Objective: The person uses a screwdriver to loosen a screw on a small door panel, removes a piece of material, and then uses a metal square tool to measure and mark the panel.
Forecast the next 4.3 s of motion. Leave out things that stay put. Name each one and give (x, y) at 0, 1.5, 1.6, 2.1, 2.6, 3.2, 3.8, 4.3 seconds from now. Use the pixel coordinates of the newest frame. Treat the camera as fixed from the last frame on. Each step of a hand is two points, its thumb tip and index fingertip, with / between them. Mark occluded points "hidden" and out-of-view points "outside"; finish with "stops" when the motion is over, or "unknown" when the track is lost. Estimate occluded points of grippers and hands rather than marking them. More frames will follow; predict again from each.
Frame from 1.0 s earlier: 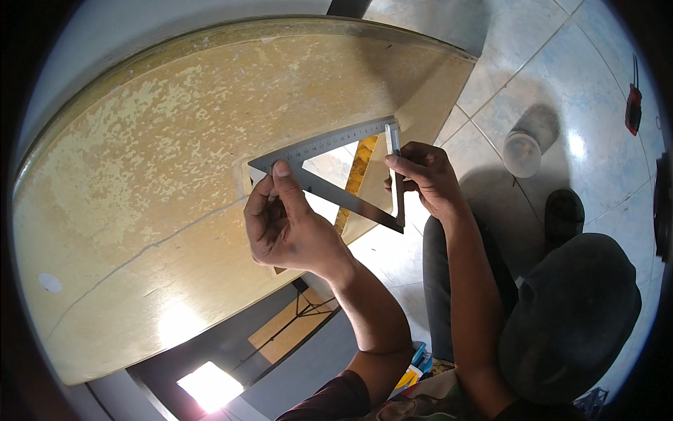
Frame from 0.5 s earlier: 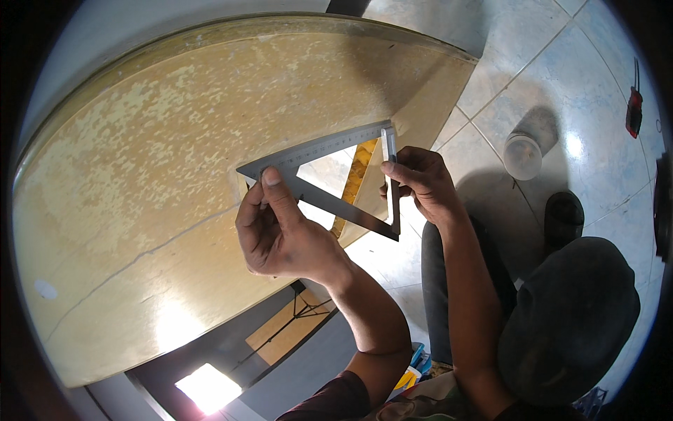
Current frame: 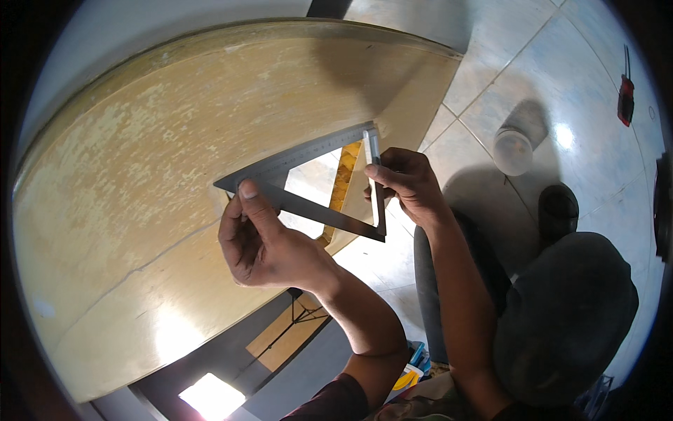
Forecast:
metal triangle square ruler: (319, 183) (323, 183) (322, 185) (328, 181) (316, 171) (318, 186) (381, 219) (280, 333)
left hand: (245, 187)/(246, 195) (240, 175)/(244, 192) (240, 174)/(245, 191) (236, 176)/(239, 192) (236, 178)/(239, 194) (236, 190)/(239, 199) (327, 264)/(320, 262) (295, 341)/(304, 310)
right hand: (370, 168)/(372, 174) (380, 161)/(384, 170) (382, 161)/(386, 169) (368, 165)/(370, 170) (350, 166)/(351, 167) (367, 169)/(371, 177) (396, 189)/(383, 178) (276, 339)/(312, 312)

